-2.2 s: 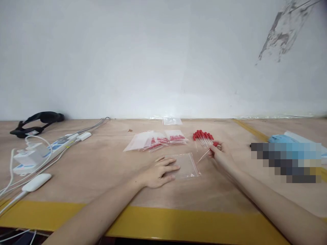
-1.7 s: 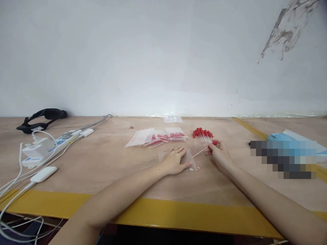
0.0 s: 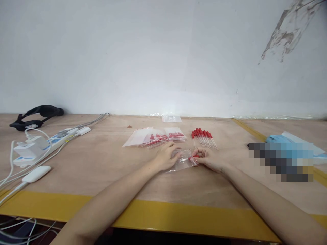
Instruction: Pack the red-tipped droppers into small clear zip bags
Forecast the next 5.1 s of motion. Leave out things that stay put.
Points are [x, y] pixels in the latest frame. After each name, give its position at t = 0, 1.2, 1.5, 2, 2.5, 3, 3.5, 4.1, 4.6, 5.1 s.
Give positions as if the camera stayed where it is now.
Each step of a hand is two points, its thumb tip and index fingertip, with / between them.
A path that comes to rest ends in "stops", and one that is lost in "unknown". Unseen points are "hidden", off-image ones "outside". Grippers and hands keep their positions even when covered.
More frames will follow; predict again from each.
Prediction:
red-tipped dropper: [189, 159] [180, 162] stops
red-tipped dropper: hidden hidden hidden [200, 138] [201, 149] [192, 158] [183, 161] stops
red-tipped dropper: hidden hidden hidden hidden hidden hidden hidden [208, 135] [206, 134] [207, 146]
left hand: [183, 155]/[183, 151] [169, 170]/[174, 159] [168, 168]/[173, 158] [168, 168]/[173, 159] [168, 168]/[173, 160] [168, 168]/[172, 153] [168, 168]/[173, 155] [168, 168]/[173, 160] unknown
right hand: [192, 160]/[193, 158] [197, 151]/[197, 152] [195, 138]/[196, 138] [197, 134]/[197, 136] [201, 146]/[208, 141] [197, 159]/[196, 156] [193, 157]/[193, 160] [200, 131]/[203, 132] [203, 129]/[204, 130] [207, 142]/[213, 140]

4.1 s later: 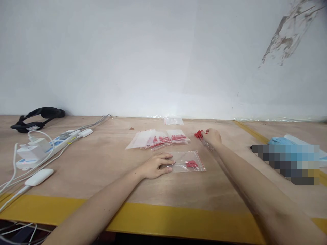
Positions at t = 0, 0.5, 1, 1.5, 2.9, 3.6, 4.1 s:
red-tipped dropper: [210, 137] [209, 136] [209, 148] [195, 159] [185, 160] stops
right hand: [203, 133]/[205, 134] [206, 131]/[207, 132] [210, 144]/[216, 142] [198, 159]/[199, 158] [205, 142]/[207, 142] [199, 137]/[203, 138] [206, 133]/[208, 133]

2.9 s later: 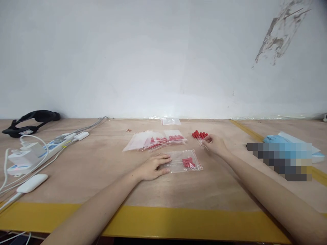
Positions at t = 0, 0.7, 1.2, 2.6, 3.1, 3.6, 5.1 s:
red-tipped dropper: hidden hidden [207, 135] [192, 158] [181, 159] [179, 158] [179, 158]
red-tipped dropper: hidden hidden hidden hidden hidden [207, 142] [191, 155]
right hand: [202, 142]/[204, 142] [196, 137]/[200, 138] [202, 133]/[205, 133] [193, 156]/[197, 154] [190, 155]/[188, 152] [200, 143]/[200, 143] [194, 154]/[194, 153]

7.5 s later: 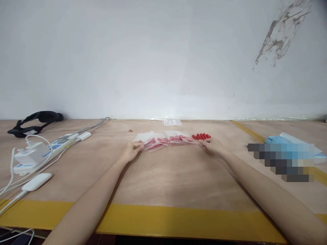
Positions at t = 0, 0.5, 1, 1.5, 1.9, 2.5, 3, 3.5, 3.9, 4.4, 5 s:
small clear zip bag: [139, 139] [139, 129] [180, 163] [182, 164] [178, 164] [181, 163] [179, 163] [180, 164] [180, 161] stops
red-tipped dropper: hidden hidden [203, 137] [205, 149] [197, 152] [192, 159] [187, 162] [186, 163] [183, 163] [181, 165] [180, 167]
left hand: [145, 145]/[146, 144] [137, 136]/[140, 131] [171, 181]/[179, 173] [173, 175]/[177, 160] [173, 175]/[177, 160] [173, 175]/[177, 159] [174, 175]/[178, 159] [173, 174]/[177, 159] [174, 173]/[176, 159] [173, 173]/[174, 163] [172, 175]/[177, 165]

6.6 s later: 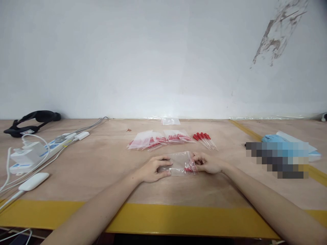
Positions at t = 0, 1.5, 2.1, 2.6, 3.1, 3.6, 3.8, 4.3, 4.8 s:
red-tipped dropper: hidden [205, 136] [194, 157] [183, 164] [181, 166] [179, 166] stops
right hand: [192, 172]/[190, 171] [202, 137]/[202, 138] [195, 153]/[202, 151] [191, 163]/[189, 164] [192, 171]/[191, 167] [195, 163]/[189, 163] [203, 148]/[201, 148] [200, 139]/[202, 141] [199, 148]/[206, 143]

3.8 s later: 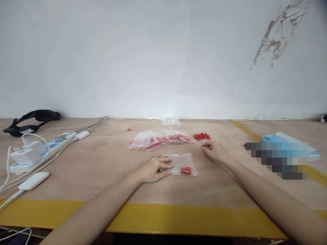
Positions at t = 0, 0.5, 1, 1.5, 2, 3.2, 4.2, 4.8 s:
red-tipped dropper: hidden hidden [201, 151] [190, 160] [177, 165] stops
red-tipped dropper: hidden hidden hidden hidden hidden [199, 151] [176, 162] [176, 162]
left hand: [171, 174]/[175, 166] [171, 175]/[175, 166] [171, 175]/[175, 162] stops
right hand: [203, 148]/[201, 148] [200, 139]/[202, 141] [199, 148]/[206, 143] [193, 162]/[192, 160] [196, 155]/[193, 153] [195, 148]/[203, 142] [192, 152]/[192, 154] [202, 139]/[202, 136]

